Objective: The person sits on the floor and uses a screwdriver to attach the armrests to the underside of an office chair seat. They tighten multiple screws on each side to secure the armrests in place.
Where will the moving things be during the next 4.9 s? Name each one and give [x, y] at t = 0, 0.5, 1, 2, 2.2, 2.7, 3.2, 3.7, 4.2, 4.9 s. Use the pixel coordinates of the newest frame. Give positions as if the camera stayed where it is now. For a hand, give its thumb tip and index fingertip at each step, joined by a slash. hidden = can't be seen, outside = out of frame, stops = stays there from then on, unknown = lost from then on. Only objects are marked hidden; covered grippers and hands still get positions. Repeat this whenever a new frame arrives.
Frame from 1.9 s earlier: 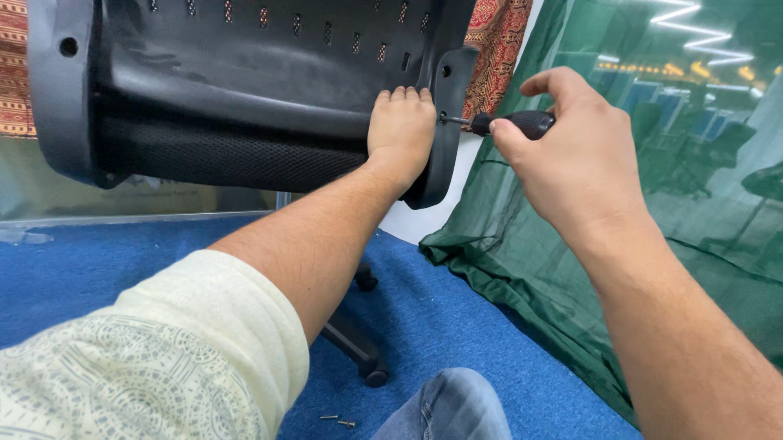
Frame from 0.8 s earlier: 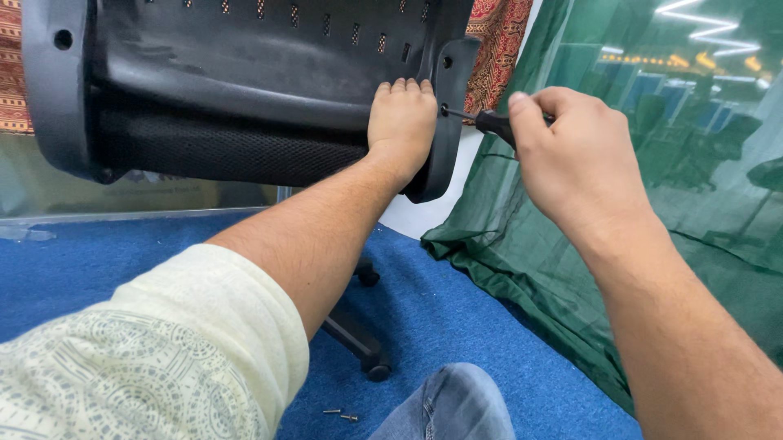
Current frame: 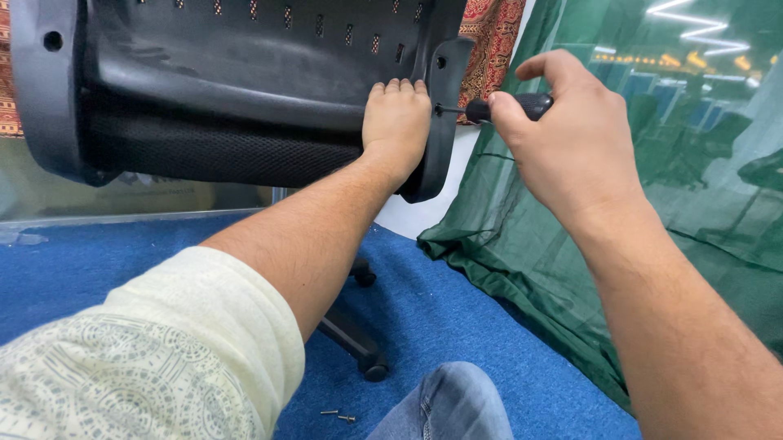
black-handled screwdriver: [493, 110] [489, 115] [487, 110] [493, 108] [490, 111] [494, 118] [497, 128] [509, 93] [509, 95] [495, 87]
right hand: [501, 100]/[524, 85] [501, 84]/[527, 88] [482, 117]/[508, 76] [498, 125]/[526, 60] [484, 106]/[525, 77] [496, 123]/[534, 70] [512, 154]/[525, 99] [535, 86]/[537, 92] [546, 80]/[530, 96] [532, 79]/[517, 98]

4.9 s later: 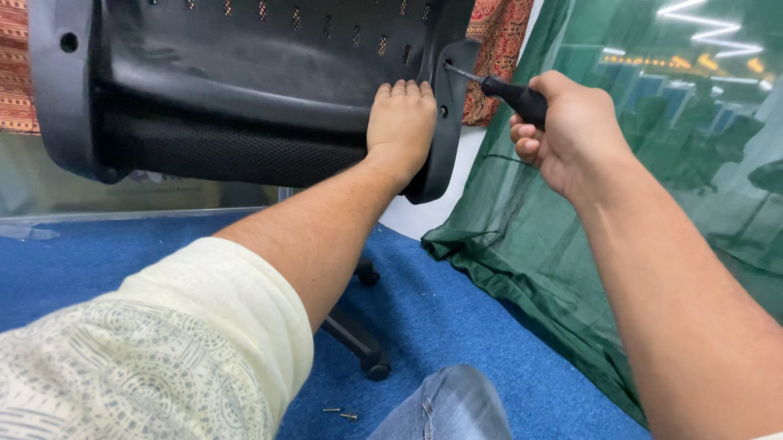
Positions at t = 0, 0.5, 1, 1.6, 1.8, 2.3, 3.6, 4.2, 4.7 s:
black-handled screwdriver: [502, 89] [505, 92] [506, 95] [504, 91] [497, 82] [493, 57] [498, 81] [514, 77] [502, 68]
right hand: [538, 81]/[524, 100] [541, 84]/[523, 104] [545, 87]/[528, 107] [539, 81]/[525, 102] [518, 67]/[517, 99] [496, 63]/[500, 45] [523, 65]/[518, 89] [532, 70]/[530, 85] [523, 43]/[529, 66]

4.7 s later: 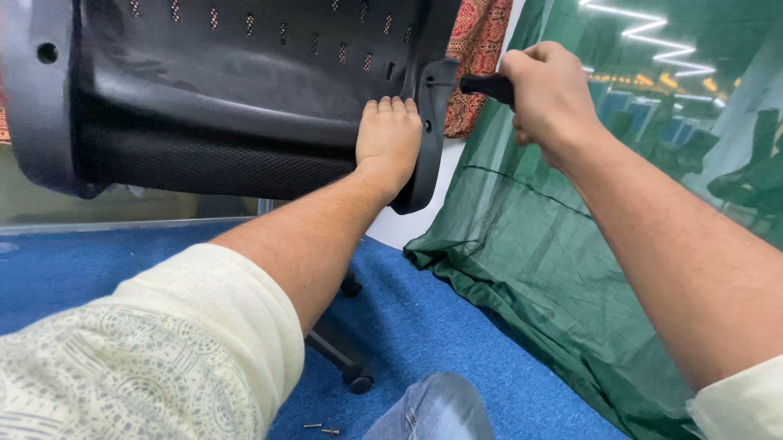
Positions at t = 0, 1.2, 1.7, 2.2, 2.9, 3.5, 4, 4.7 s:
black-handled screwdriver: [480, 84] [473, 79] [487, 75] [466, 73] [484, 79] [487, 73] [487, 75] [484, 83]
right hand: [498, 61]/[505, 83] [490, 66]/[499, 63] [500, 50]/[511, 84] [464, 68]/[484, 48] [501, 68]/[508, 72] [509, 40]/[515, 56] [500, 90]/[495, 59] [508, 58]/[523, 104]

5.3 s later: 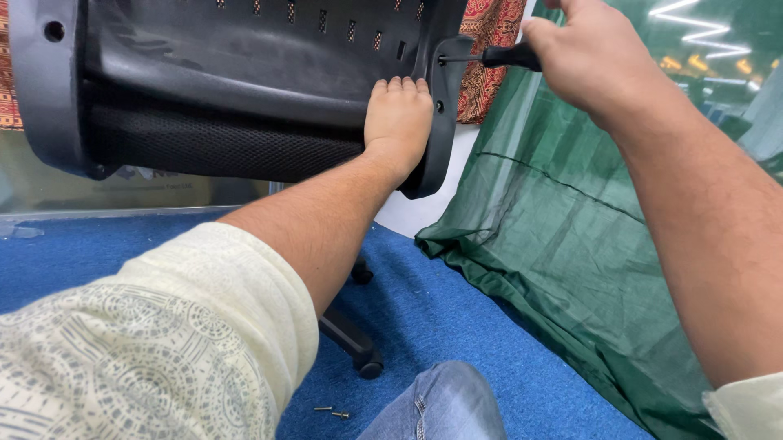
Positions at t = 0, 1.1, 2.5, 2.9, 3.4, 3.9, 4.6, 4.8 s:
right hand: [515, 41]/[540, 1] [513, 19]/[530, 52] [508, 51]/[554, 16] [516, 19]/[520, 38] [533, 71]/[514, 33] [520, 26]/[531, 45] [502, 29]/[544, 15] [505, 31]/[522, 33]

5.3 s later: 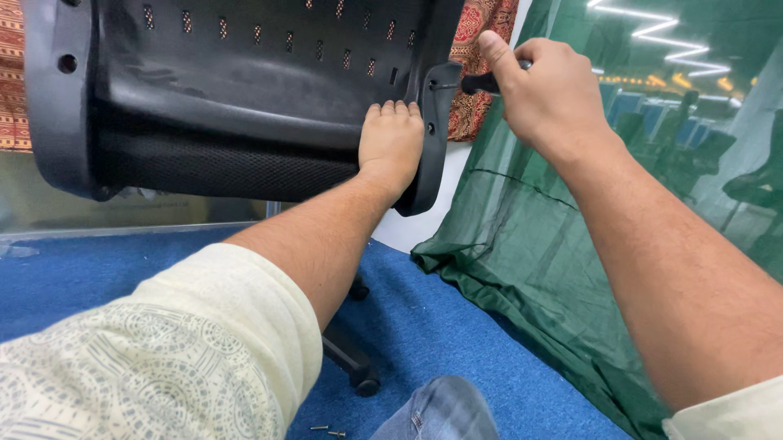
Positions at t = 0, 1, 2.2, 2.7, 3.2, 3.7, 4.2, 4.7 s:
right hand: [484, 51]/[512, 69] [483, 86]/[494, 79] [502, 84]/[510, 45] [495, 68]/[506, 53] [488, 66]/[507, 45] [488, 86]/[507, 37] [481, 54]/[505, 83] [491, 93]/[514, 31]

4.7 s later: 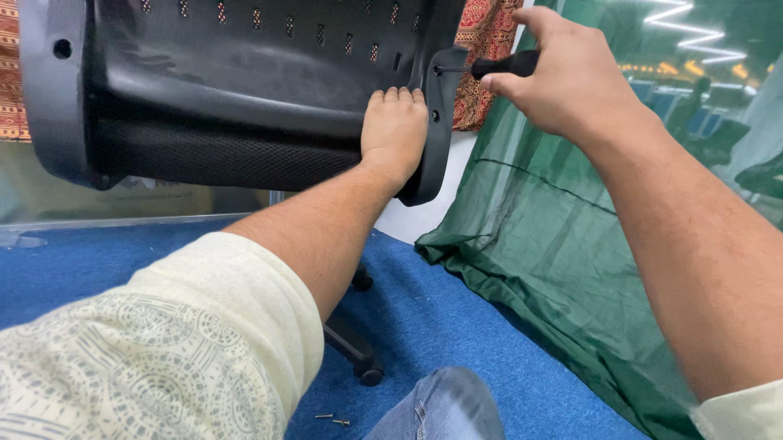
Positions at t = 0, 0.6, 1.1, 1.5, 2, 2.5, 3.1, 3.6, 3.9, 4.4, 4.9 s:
black-handled screwdriver: [492, 67] [490, 55] [490, 52] [492, 59] [492, 60] [491, 57] [491, 61] [494, 89] [479, 106] [443, 129] [441, 140]
black office chair: [253, 117] [253, 117] [253, 117] [253, 117] [253, 117] [253, 117] [253, 117] [253, 117] [253, 117] [253, 117] [300, 114]
left hand: [412, 117]/[414, 91] [412, 116]/[414, 91] [411, 115]/[412, 90] [411, 115]/[412, 91] [411, 117]/[412, 89] [411, 115]/[412, 90] [411, 118]/[412, 90] [403, 132]/[408, 95] [345, 83]/[337, 79] [106, 8]/outside [125, 7]/[141, 44]
right hand: [495, 81]/[520, 15] [501, 15]/[527, 15] [481, 48]/[515, 26] [502, 57]/[509, 48] [497, 44]/[535, 46] [492, 67]/[517, 29] [506, 73]/[507, 29] [513, 98]/[527, 77] [497, 110]/[511, 100] [451, 157]/[457, 158] [441, 163]/[449, 159]

